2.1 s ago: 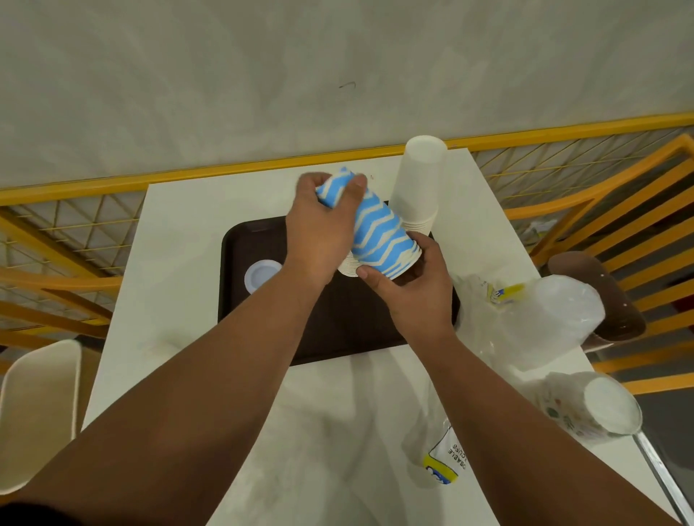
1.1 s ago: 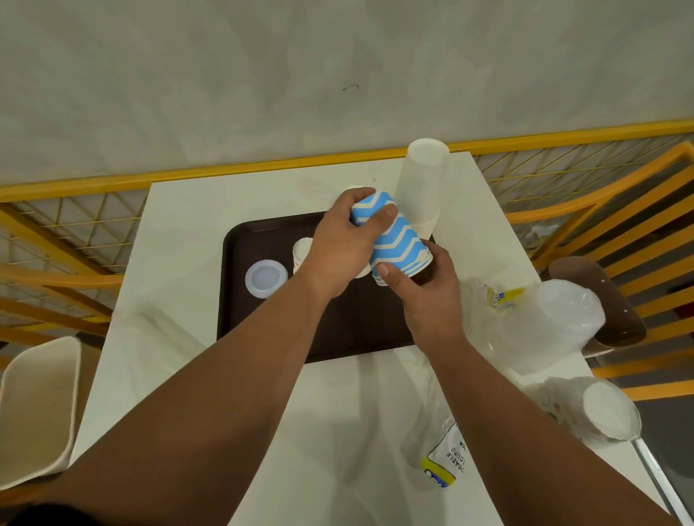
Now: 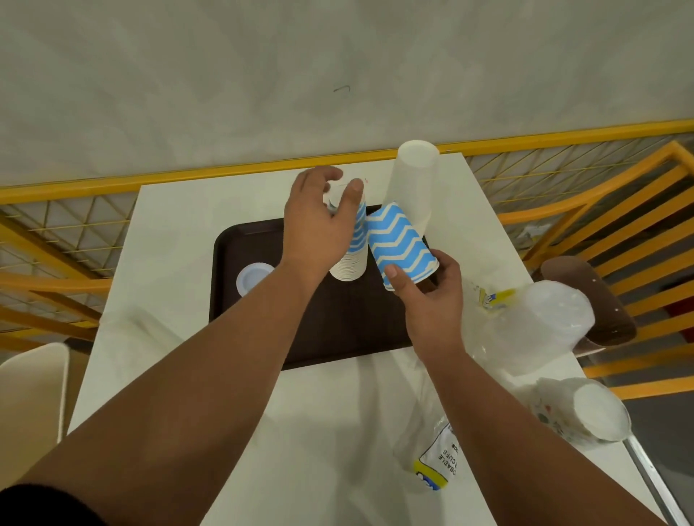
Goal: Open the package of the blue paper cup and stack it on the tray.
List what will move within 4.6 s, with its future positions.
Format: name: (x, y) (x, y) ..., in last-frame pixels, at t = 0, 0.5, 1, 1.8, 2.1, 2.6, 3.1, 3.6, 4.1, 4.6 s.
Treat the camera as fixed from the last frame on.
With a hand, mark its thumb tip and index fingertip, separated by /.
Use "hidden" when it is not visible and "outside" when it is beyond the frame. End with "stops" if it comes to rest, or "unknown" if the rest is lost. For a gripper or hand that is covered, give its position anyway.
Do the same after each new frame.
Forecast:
blue zigzag paper cup stack: (400, 246) (354, 237) (351, 194) (348, 216) stops
thin clear plastic wrapper: (141, 336) (141, 336) (141, 336) (141, 336) (141, 336) (105, 426) (191, 443) (294, 421) (412, 330) (447, 371)
left hand: (354, 180)/(341, 176) (367, 219)/(325, 190) (373, 207)/(345, 168) (340, 208)/(326, 177) (224, 255)/(210, 236) (165, 390)/(163, 385) (214, 417)/(209, 381) (292, 416)/(277, 421) (402, 362)/(397, 318) (439, 379)/(436, 362)
right hand: (386, 268)/(420, 253) (361, 272)/(378, 248) (352, 335)/(364, 302) (348, 326)/(359, 295) (286, 331)/(297, 297) (156, 429)/(186, 374) (239, 434)/(245, 407) (306, 423)/(332, 409) (446, 287)/(441, 283) (424, 313)/(445, 306)

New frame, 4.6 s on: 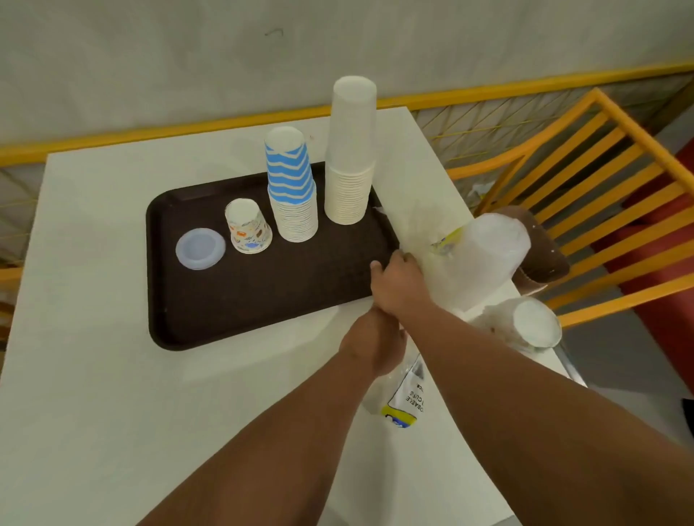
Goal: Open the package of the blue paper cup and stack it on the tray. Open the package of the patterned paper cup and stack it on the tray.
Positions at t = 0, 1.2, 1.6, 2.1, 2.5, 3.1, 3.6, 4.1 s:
thin clear plastic wrapper: (403, 317) (388, 314) (377, 310) (375, 301) (373, 294) (373, 294) (373, 294) hidden
stack of patterned paper cups: (520, 324) (520, 324) (520, 324) (489, 322) (487, 347) (327, 309) (201, 328) (148, 304)
translucent plastic cup sleeve: (517, 324) (517, 324) (517, 324) (488, 326) (486, 349) (330, 309) (209, 330) (232, 298)
left hand: (395, 324)/(392, 309) (369, 333)/(363, 318) (385, 288)/(366, 267) (546, 330)/(543, 294) (587, 388)/(566, 330) (421, 373)/(390, 322) (204, 413)/(200, 340) (152, 334)/(156, 290)
right hand: (377, 262)/(398, 254) (385, 256)/(398, 234) (371, 231)/(374, 209) (675, 292)/(631, 288) (487, 419)/(488, 369) (400, 430)/(415, 317) (206, 454)/(194, 383) (350, 331)/(356, 331)

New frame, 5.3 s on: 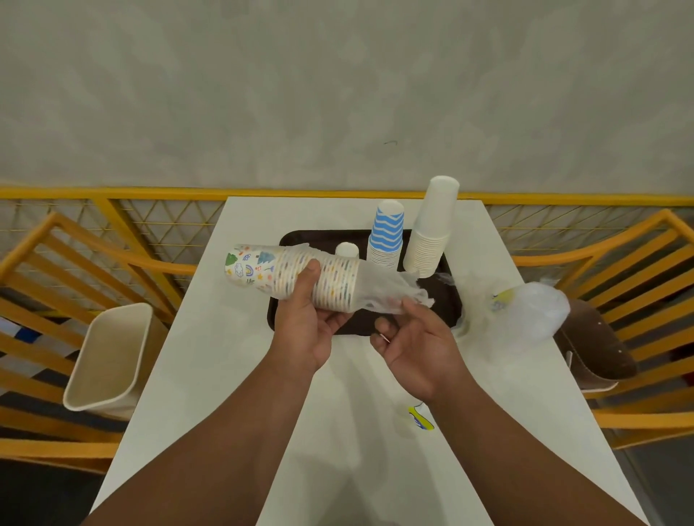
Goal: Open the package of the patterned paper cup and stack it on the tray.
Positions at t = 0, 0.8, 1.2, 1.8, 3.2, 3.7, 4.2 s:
stack of patterned paper cups: (293, 277) (308, 278) (316, 281) (363, 282) (367, 313) (325, 309) (295, 281)
translucent plastic cup sleeve: (334, 284) (343, 286) (352, 288) (373, 286) (347, 303) (298, 300) (267, 277)
left hand: (320, 266)/(315, 262) (339, 263)/(328, 259) (347, 268)/(335, 264) (294, 254)/(303, 256) (298, 242)/(293, 251) (373, 329)/(343, 287) (340, 299)/(319, 264)
right hand: (394, 300)/(385, 295) (377, 316)/(375, 302) (378, 316)/(375, 305) (392, 297)/(395, 281) (396, 320)/(391, 299) (357, 313)/(355, 294) (387, 292)/(393, 275)

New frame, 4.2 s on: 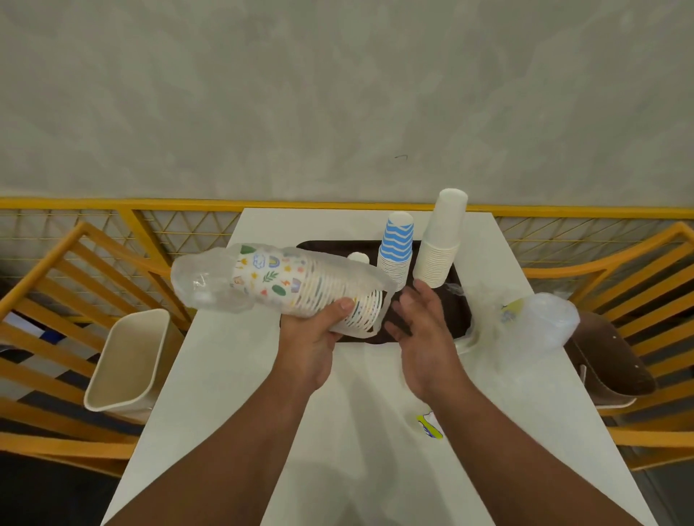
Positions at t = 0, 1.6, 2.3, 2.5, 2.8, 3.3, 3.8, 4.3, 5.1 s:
stack of patterned paper cups: (309, 286) (378, 297) (356, 352) (355, 374) (362, 382) (354, 374) stops
translucent plastic cup sleeve: (282, 283) (332, 275) (321, 384) (322, 413) (327, 426) (298, 372) (401, 251) (510, 266) (488, 293)
left hand: (351, 305)/(331, 271) (265, 226)/(275, 218) (361, 342)/(346, 303) (368, 371)/(358, 335) (379, 380)/(369, 339) (355, 305)/(338, 296) (400, 150)/(394, 171) (533, 299)/(497, 271) (459, 321)/(466, 295)
right hand: (396, 298)/(402, 282) (391, 308)/(383, 298) (371, 365)/(358, 362) (368, 383)/(354, 381) (375, 385)/(358, 382) (385, 333)/(395, 318) (401, 258)/(387, 269) (515, 241)/(473, 255) (501, 278)/(494, 270)

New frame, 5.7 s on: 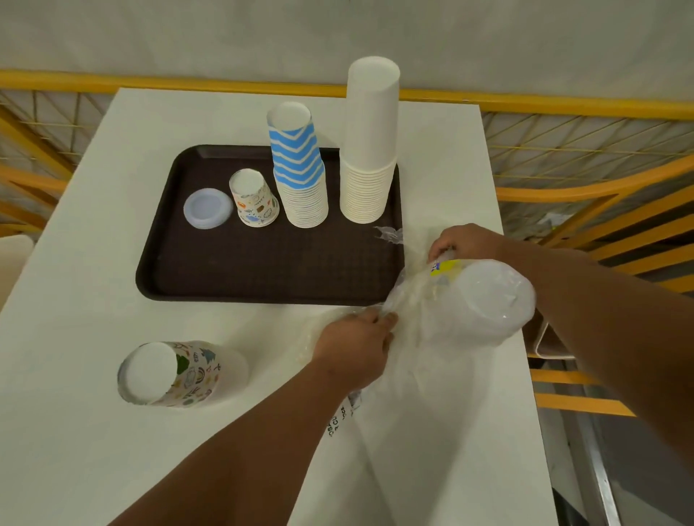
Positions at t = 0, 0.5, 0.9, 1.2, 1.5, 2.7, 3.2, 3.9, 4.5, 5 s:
stack of patterned paper cups: (182, 373) (182, 373) (182, 373) (182, 373) (182, 373) (182, 373) (182, 373) (126, 366) (187, 297) (248, 273)
translucent plastic cup sleeve: (410, 291) (408, 286) (404, 293) (403, 296) (398, 292) hidden (394, 305) stops
patterned paper cup: hidden hidden hidden hidden hidden hidden hidden hidden (99, 242) (197, 153)
left hand: (391, 331)/(397, 308) (384, 337)/(396, 310) (397, 343)/(395, 314) (393, 350)/(381, 314) (384, 340)/(373, 311) (498, 339)/(471, 256) (348, 359)/(313, 289) (98, 360)/(87, 317) (166, 227)/(168, 200) (237, 166)/(222, 135)
right hand: (436, 270)/(432, 264) (420, 275)/(404, 274) (422, 290)/(421, 282) (410, 292)/(421, 293) (407, 276)/(409, 268) (544, 316)/(519, 308) (374, 394)/(365, 402) (103, 409)/(168, 343) (140, 299)/(187, 267) (219, 265)/(255, 247)

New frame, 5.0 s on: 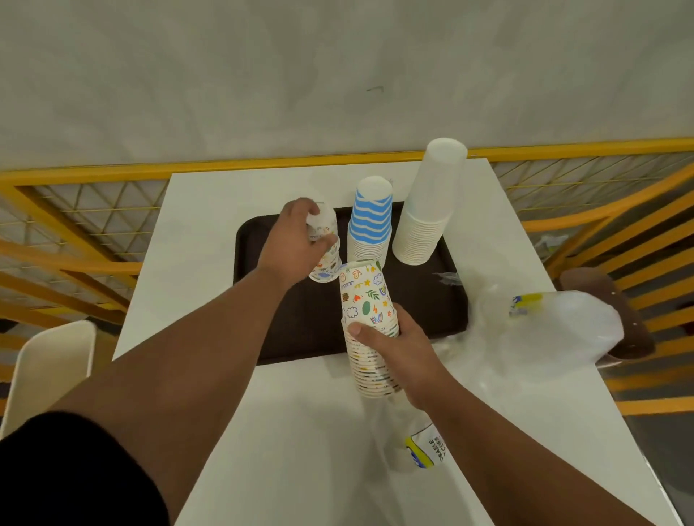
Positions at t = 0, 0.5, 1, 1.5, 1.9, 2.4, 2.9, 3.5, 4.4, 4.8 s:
stack of patterned paper cups: (369, 328) (357, 329) (363, 329) (375, 317) (348, 328) (367, 326) (375, 328) (359, 331) (380, 332) (378, 326)
patterned paper cup: (322, 231) (324, 255) (324, 255) hidden hidden hidden hidden hidden hidden hidden
patterned paper cup: hidden (350, 290) (309, 216) (331, 255) (327, 249) hidden hidden hidden hidden hidden
patterned paper cup: hidden hidden hidden hidden (335, 293) (330, 229) (333, 246) (328, 245) hidden hidden
patterned paper cup: hidden hidden hidden hidden hidden hidden hidden (351, 296) (337, 245) (339, 246)
left hand: (331, 235)/(315, 211) (358, 272)/(353, 253) (324, 212)/(296, 190) (333, 233)/(325, 228) (349, 279)/(320, 258) (343, 237)/(319, 196) (337, 252)/(325, 212) (365, 288)/(351, 261) (333, 249)/(323, 230) (343, 234)/(335, 223)
right hand: (350, 324)/(365, 304) (334, 331)/(346, 309) (340, 325)/(361, 305) (355, 311)/(368, 300) (319, 331)/(342, 306) (346, 326)/(369, 306) (354, 327)/(378, 309) (337, 335)/(346, 317) (359, 336)/(385, 316) (356, 329)/(380, 313)

